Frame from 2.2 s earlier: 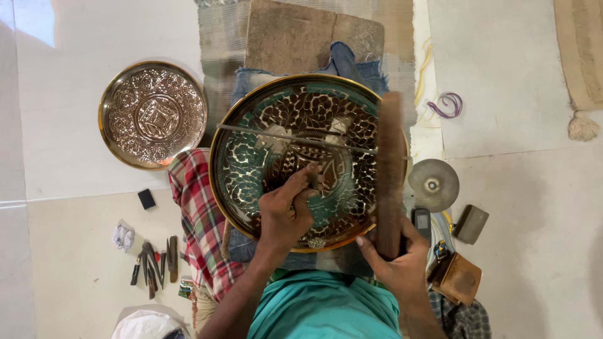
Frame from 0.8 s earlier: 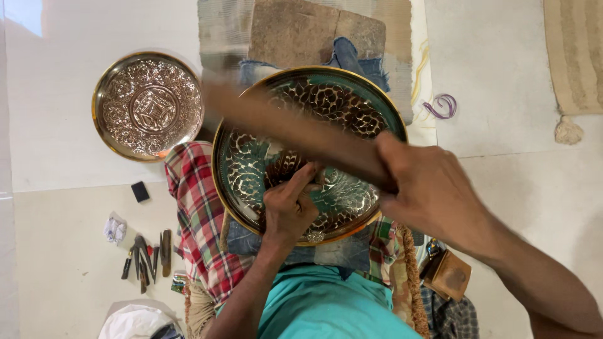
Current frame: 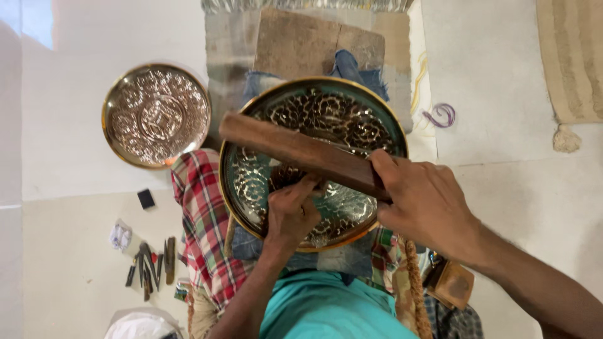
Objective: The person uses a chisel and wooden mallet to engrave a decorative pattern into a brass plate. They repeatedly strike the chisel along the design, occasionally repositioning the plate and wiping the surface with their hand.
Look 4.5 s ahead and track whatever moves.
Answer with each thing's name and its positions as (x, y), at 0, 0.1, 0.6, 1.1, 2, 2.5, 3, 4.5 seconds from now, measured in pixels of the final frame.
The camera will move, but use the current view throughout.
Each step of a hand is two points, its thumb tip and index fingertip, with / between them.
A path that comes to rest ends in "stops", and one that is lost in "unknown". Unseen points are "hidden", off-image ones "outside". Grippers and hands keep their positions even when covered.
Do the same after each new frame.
wooden mallet stick: (306, 155) (313, 126) (315, 134) (309, 144) (324, 138) (342, 144) (344, 105) (313, 153)
left hand: (305, 191)/(318, 173) (305, 196)/(318, 172) (304, 195)/(318, 170) (301, 199)/(320, 171) (300, 197)/(320, 170) (293, 196)/(314, 168) (294, 185)/(308, 166) (291, 191)/(310, 165)
right hand: (390, 206)/(385, 171) (377, 194)/(385, 166) (378, 196)/(385, 160) (384, 202)/(382, 160) (373, 200)/(371, 163) (364, 214)/(376, 194) (369, 190)/(382, 163) (375, 212)/(377, 181)

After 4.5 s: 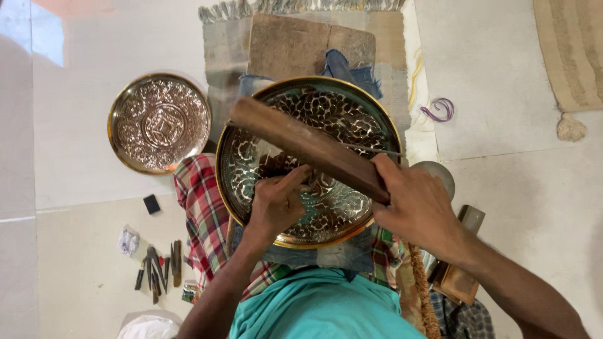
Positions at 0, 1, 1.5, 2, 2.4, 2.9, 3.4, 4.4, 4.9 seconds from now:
wooden mallet stick: (311, 151) (381, 131) (339, 154) (362, 155) (355, 165) (392, 167) (404, 175) (355, 187) (367, 178)
small metal chisel: (310, 175) (328, 171) (327, 171) (330, 178) (335, 180) (336, 183) (337, 187) stops
left hand: (291, 190)/(308, 163) (296, 191)/(321, 161) (296, 191)/(323, 165) (294, 192)/(329, 166) (292, 189)/(328, 171) (293, 196)/(331, 171) (295, 195)/(331, 176) (291, 197)/(334, 185) (292, 196)/(335, 183)
right hand: (375, 207)/(375, 176) (376, 194)/(387, 173) (375, 220)/(381, 201) (373, 214)/(382, 196) (372, 227)/(376, 212) (376, 220)/(390, 197) (370, 225)/(383, 208) (362, 248)/(371, 233) (357, 238)/(368, 221)

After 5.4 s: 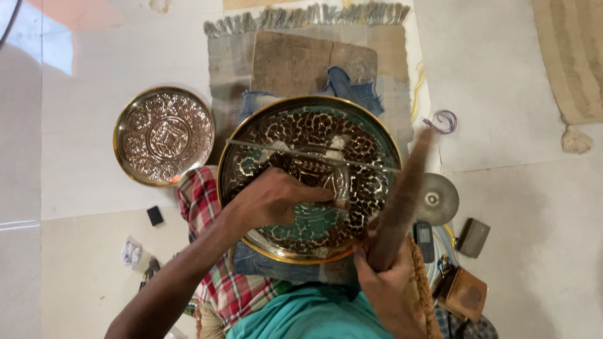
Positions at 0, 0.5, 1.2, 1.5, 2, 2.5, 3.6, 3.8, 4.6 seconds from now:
wooden mallet stick: (403, 200) (387, 196) (357, 192) (392, 193) (389, 197) (356, 191) (381, 189) (441, 212) (432, 155)
small metal chisel: (339, 203) (340, 201) (335, 201) (338, 201) (338, 200) (333, 199) (319, 177) (322, 184) (339, 190)
left hand: (294, 207)/(337, 195) (291, 206)/(335, 191) (291, 200)/(336, 195) (290, 202)/(340, 193) (290, 200)/(335, 190) (289, 201)/(333, 192) (303, 190)/(317, 170) (306, 189)/(326, 171) (309, 200)/(335, 183)
right hand: (363, 244)/(378, 229) (363, 251)/(377, 224) (359, 254)/(369, 235) (362, 245)/(375, 227) (360, 245)/(376, 223) (355, 253)/(365, 234) (353, 270)/(357, 233) (360, 259)/(364, 259) (398, 223)/(408, 206)

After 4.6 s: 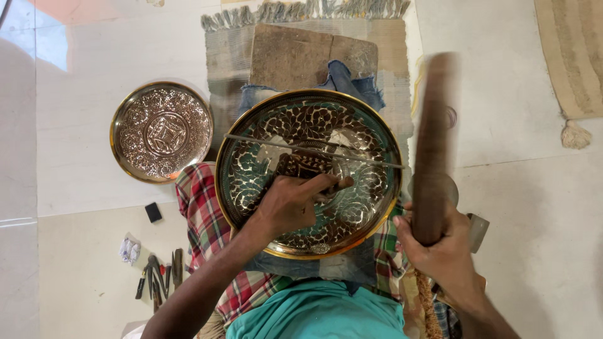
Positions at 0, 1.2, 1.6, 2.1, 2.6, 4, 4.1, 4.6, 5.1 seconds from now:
wooden mallet stick: (433, 151) (409, 148) (367, 162) (389, 165) (421, 160) (400, 215) (397, 211) (320, 159) (291, 150)
small metal chisel: (339, 186) (343, 182) (346, 184) (349, 186) (351, 187) (297, 156) (299, 168) (306, 184) (307, 184)
left hand: (309, 196)/(335, 178) (307, 197)/(335, 176) (309, 196)/(338, 177) (312, 195)/(340, 177) (310, 198)/(342, 180) (301, 174)/(303, 153) (302, 184)/(307, 167) (296, 188)/(305, 171) (296, 190)/(303, 170)
right hand: (399, 218)/(409, 202) (391, 211)/(404, 190) (395, 221)/(401, 200) (389, 223)/(396, 206) (389, 217)/(403, 202) (370, 265)/(386, 245) (368, 268)/(383, 247) (371, 217)/(372, 179) (376, 199)/(369, 162)

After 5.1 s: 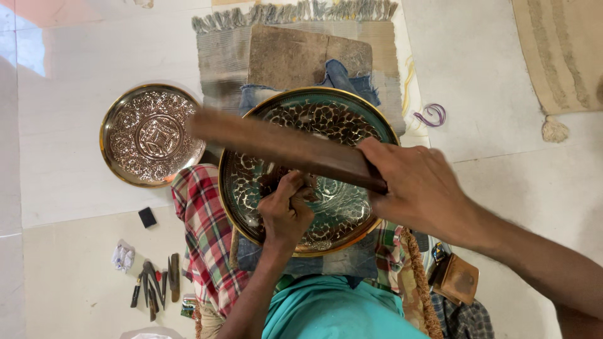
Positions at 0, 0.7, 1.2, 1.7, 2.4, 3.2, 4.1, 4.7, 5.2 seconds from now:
wooden mallet stick: (290, 149) (438, 171) (414, 239) (414, 239) (414, 239) (414, 239) (414, 239) (414, 239) (430, 224)
small metal chisel: (305, 183) (275, 183) (292, 184) (299, 184) (302, 175) (307, 175) (263, 239) (71, 281) (83, 203)
grey metal disc: (429, 185) (429, 185) (424, 190) (422, 189) (422, 194) (429, 198) (297, 246) (77, 248) hidden
left hand: (294, 189)/(301, 170) (283, 183)/(279, 177) (300, 187)/(283, 171) (308, 190)/(302, 176) (312, 185)/(305, 172) (313, 191)/(314, 184) (270, 240)/(279, 229) (65, 258)/(58, 263) (83, 186)/(93, 179)
right hand: (375, 194)/(368, 159) (408, 202)/(419, 194) (422, 184)/(448, 181) (412, 187)/(450, 173) (412, 174)/(431, 166) (423, 175)/(437, 156) (361, 242)/(364, 215) (422, 200)/(422, 198) (432, 205)/(435, 204)

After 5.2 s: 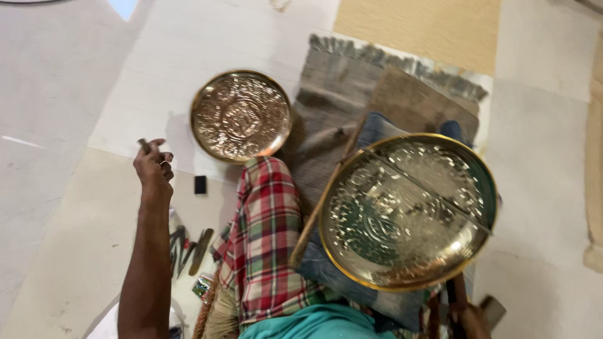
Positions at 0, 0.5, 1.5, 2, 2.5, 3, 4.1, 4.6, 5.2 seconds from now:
wooden mallet stick: (457, 301) (559, 288) (424, 190) (431, 161) (420, 167) (422, 187) (444, 197) (444, 207) (445, 220)
small metal chisel: (146, 148) (375, 190) (368, 213) (374, 209) (377, 205) (380, 204) (397, 212) (399, 216) (398, 218)
left hand: (154, 133)/(164, 130) (373, 207)/(386, 192) (350, 215)/(368, 200) (358, 209)/(377, 198) (356, 212)/(377, 197) (353, 215)/(379, 195) (361, 219)/(396, 203) (361, 220)/(399, 204) (360, 218)/(398, 210)
right hand: (457, 284)/(459, 284) (431, 287)/(460, 286) (439, 266)/(440, 223) (454, 248)/(464, 217) (454, 258)/(461, 222) (451, 260)/(466, 239) (448, 275)/(459, 257) (439, 277)/(450, 263) (427, 279)/(441, 270)

